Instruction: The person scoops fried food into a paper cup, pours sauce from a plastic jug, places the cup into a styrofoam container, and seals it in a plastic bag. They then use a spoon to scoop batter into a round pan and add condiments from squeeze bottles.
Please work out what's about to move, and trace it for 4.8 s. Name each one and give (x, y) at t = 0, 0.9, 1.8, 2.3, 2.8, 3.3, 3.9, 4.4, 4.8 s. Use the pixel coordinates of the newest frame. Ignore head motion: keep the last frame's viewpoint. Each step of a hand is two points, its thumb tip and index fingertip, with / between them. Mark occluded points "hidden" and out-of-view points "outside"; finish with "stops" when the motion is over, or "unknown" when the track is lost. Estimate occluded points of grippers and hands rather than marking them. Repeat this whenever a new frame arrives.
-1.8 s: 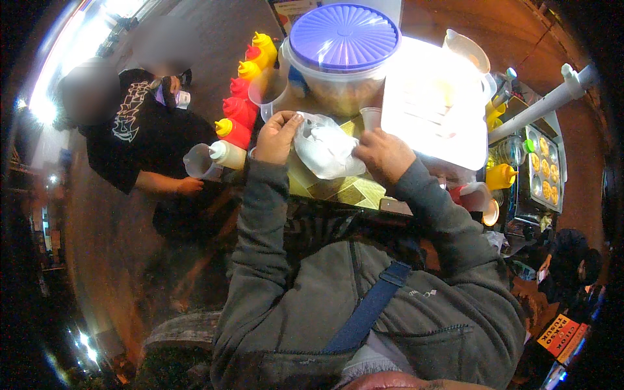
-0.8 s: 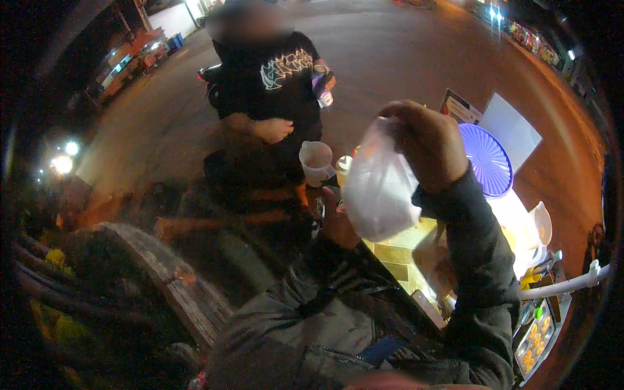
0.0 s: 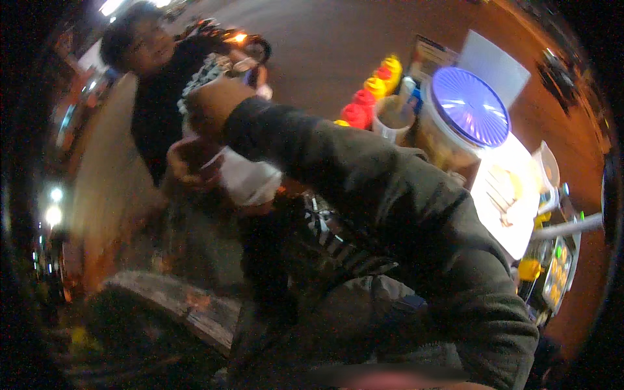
translucent plastic measuring jug: (546, 169) (544, 171) (395, 175) (389, 171) (413, 232) (415, 225) (488, 238) (530, 296) (530, 318)
metal spoon: hidden hidden hidden hidden hidden hidden (522, 340) (554, 305) (554, 294)
left hand: (220, 153)/(244, 139) (341, 244)/(353, 243) (390, 209)/(399, 207) (395, 194)/(404, 194) (416, 255)/(417, 260) (421, 245)/(420, 250) (518, 250)/(510, 258) (534, 318)/(528, 322) (536, 320)/(529, 328)
right hand: (198, 123)/(202, 116) (550, 194)/(560, 183) (404, 212)/(429, 190) (493, 315)/(499, 306) (548, 227)/(549, 222) (557, 234)/(556, 230) (508, 354)/(510, 348) (543, 323)/(552, 317) (547, 312)/(552, 305)

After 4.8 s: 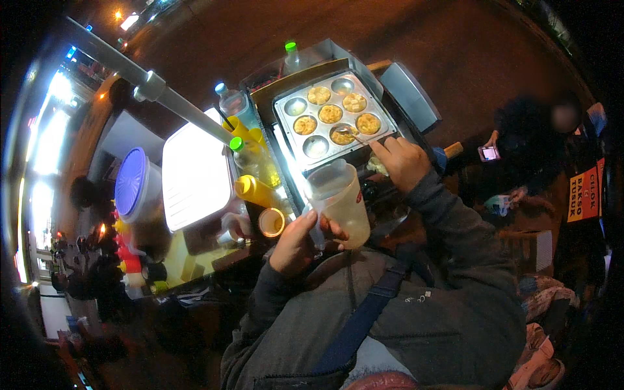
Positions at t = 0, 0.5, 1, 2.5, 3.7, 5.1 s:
translucent plastic measuring jug: (339, 203) (357, 198) (361, 197) (381, 188) (345, 197) (286, 162)
metal spoon: (355, 136) (357, 140) (362, 137) (384, 135) (342, 114) (363, 101)
left hand: (310, 210)/(325, 224) (320, 180)/(335, 199) (320, 172)/(333, 191) (343, 160)/(354, 180) (346, 222)/(347, 224) (266, 123)/(264, 120)
right hand: (383, 156)/(378, 143) (382, 160)/(379, 145) (390, 134)/(384, 127) (412, 149)/(405, 138) (370, 120)/(363, 113) (394, 107)/(381, 97)

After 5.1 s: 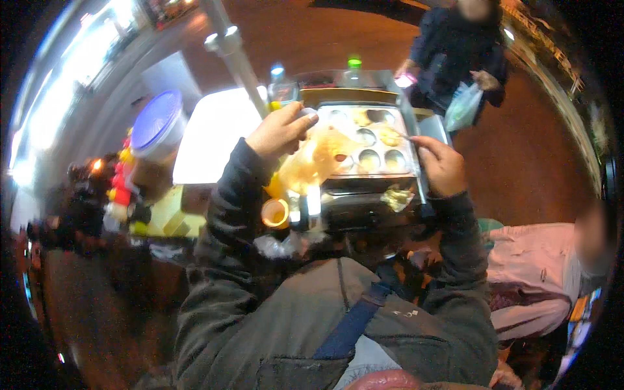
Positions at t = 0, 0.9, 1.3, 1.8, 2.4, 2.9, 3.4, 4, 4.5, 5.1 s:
translucent plastic measuring jug: (314, 161) (148, 187) stops
translucent plastic measuring jug: hidden (133, 168) (133, 168) (138, 166) (113, 162) (128, 137) (331, 164) (353, 146) (334, 136) (316, 137)
metal spoon: (402, 136) (386, 152) (377, 164) (374, 179) (407, 149) (403, 143) (399, 147) (400, 149) (398, 125) (374, 121)
left hand: (312, 119)/(310, 116) (144, 199)/(141, 200) (140, 204)/(136, 203) (139, 171)/(139, 175) (107, 177)/(107, 175) (92, 168)/(105, 159) (344, 125)/(327, 113) (378, 109)/(356, 102) (339, 96)/(317, 94) (319, 96)/(297, 97)
right hand: (426, 153)/(418, 140) (408, 185)/(406, 173) (396, 194)/(395, 181) (389, 210)/(389, 198) (418, 180)/(419, 168) (412, 163)/(410, 154) (409, 169)/(408, 162) (414, 163)/(412, 158) (416, 139)/(411, 130) (391, 133)/(389, 127)

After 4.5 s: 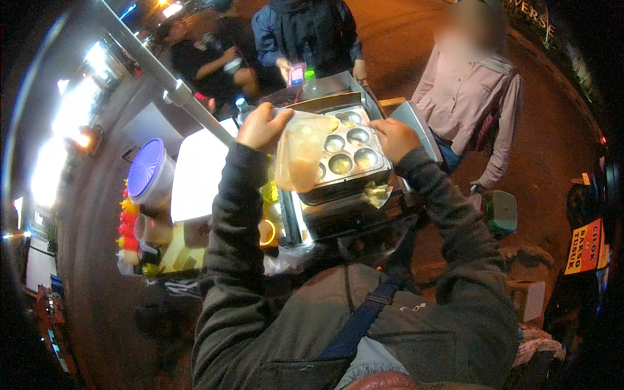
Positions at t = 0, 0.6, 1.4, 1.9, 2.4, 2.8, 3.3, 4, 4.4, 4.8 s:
translucent plastic measuring jug: (300, 151) (282, 156) (304, 148) (287, 153) (274, 178) (282, 180) (270, 174) (172, 245) (162, 261) (170, 283)
metal spoon: (359, 123) (336, 126) (343, 129) (343, 114) (319, 151) (322, 153) (332, 126) (347, 150) (325, 145) (291, 131)
left hand: (291, 112)/(275, 116) (271, 118)/(256, 124) (310, 109)/(296, 113) (271, 117)/(265, 120) (255, 138)/(247, 140) (280, 134)/(266, 142) (250, 147)/(249, 149) (149, 256)/(157, 249) (144, 277)/(149, 269) (148, 301)/(150, 296)
right hand: (379, 131)/(373, 124) (355, 133)/(352, 128) (359, 130)/(355, 126) (370, 120)/(361, 119) (342, 161)/(339, 157) (346, 156)/(337, 149) (365, 138)/(353, 129) (366, 178)/(364, 165) (349, 167)/(345, 156) (304, 135)/(297, 128)

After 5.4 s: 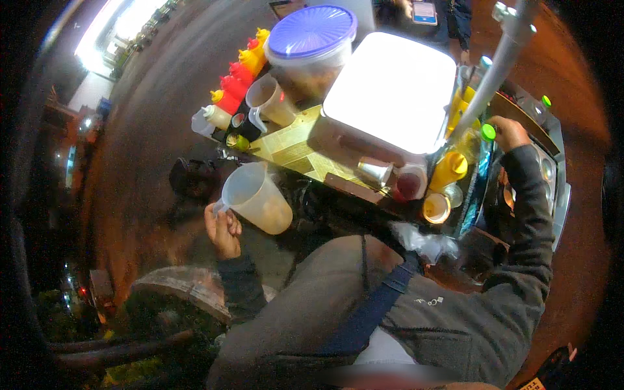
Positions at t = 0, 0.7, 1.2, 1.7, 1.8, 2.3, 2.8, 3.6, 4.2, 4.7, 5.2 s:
translucent plastic measuring jug: (270, 101) (270, 101) (286, 95) (298, 110) (296, 108) (296, 111) (292, 107) stops
translucent plastic measuring jug: (257, 198) (249, 171) (233, 163) (266, 106) (274, 103) (274, 107) (263, 103) stops
yellow squeeze bottle: (263, 39) (263, 39) (263, 39) (263, 39) (263, 39) (263, 39) (263, 39) (277, 44) (227, 22) (272, 157) (331, 183)
left hand: (219, 212)/(220, 205) (240, 178)/(239, 173) (220, 175)/(222, 172) (257, 122)/(254, 117) (267, 117)/(263, 113) (271, 131)/(269, 126) (258, 137)/(251, 124) (279, 39)/(270, 38) (201, 21)/(205, 13) (255, 156)/(257, 133) (235, 155)/(228, 139)
right hand: (493, 133)/(491, 123) (302, 155)/(307, 146) (284, 111)/(292, 111) (303, 133)/(312, 127) (299, 130)/(308, 126) (300, 144)/(308, 136) (320, 171)/(325, 162) (316, 177)/(319, 168) (315, 177)/(317, 170) (299, 184)/(308, 155) (313, 198)/(332, 170)

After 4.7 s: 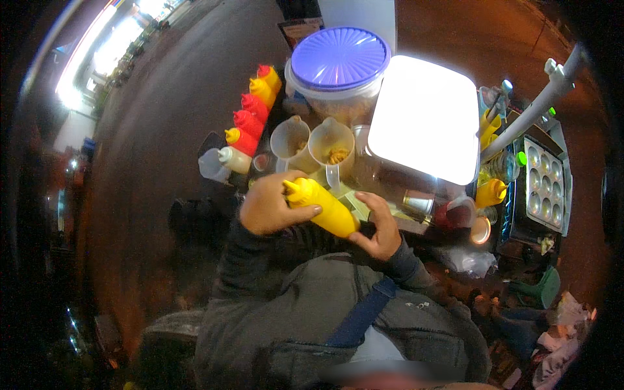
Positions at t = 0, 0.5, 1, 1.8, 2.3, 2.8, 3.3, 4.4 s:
yellow squeeze bottle: (324, 207) (374, 220) (396, 242) (364, 111) (360, 107) (358, 106) (360, 113) (381, 190)
left hand: (312, 211)/(305, 181) (271, 205)/(258, 188) (269, 194)/(267, 185) (266, 187)/(263, 188) (266, 180)/(261, 187) (266, 179)/(261, 187) (265, 178)/(261, 187) (268, 200)/(267, 195)
right hand: (355, 231)/(362, 199) (366, 241)/(379, 209) (378, 251)/(401, 232) (361, 122)/(342, 112) (350, 115)/(343, 112) (354, 110)/(342, 108) (348, 121)/(343, 117) (373, 213)/(385, 176)

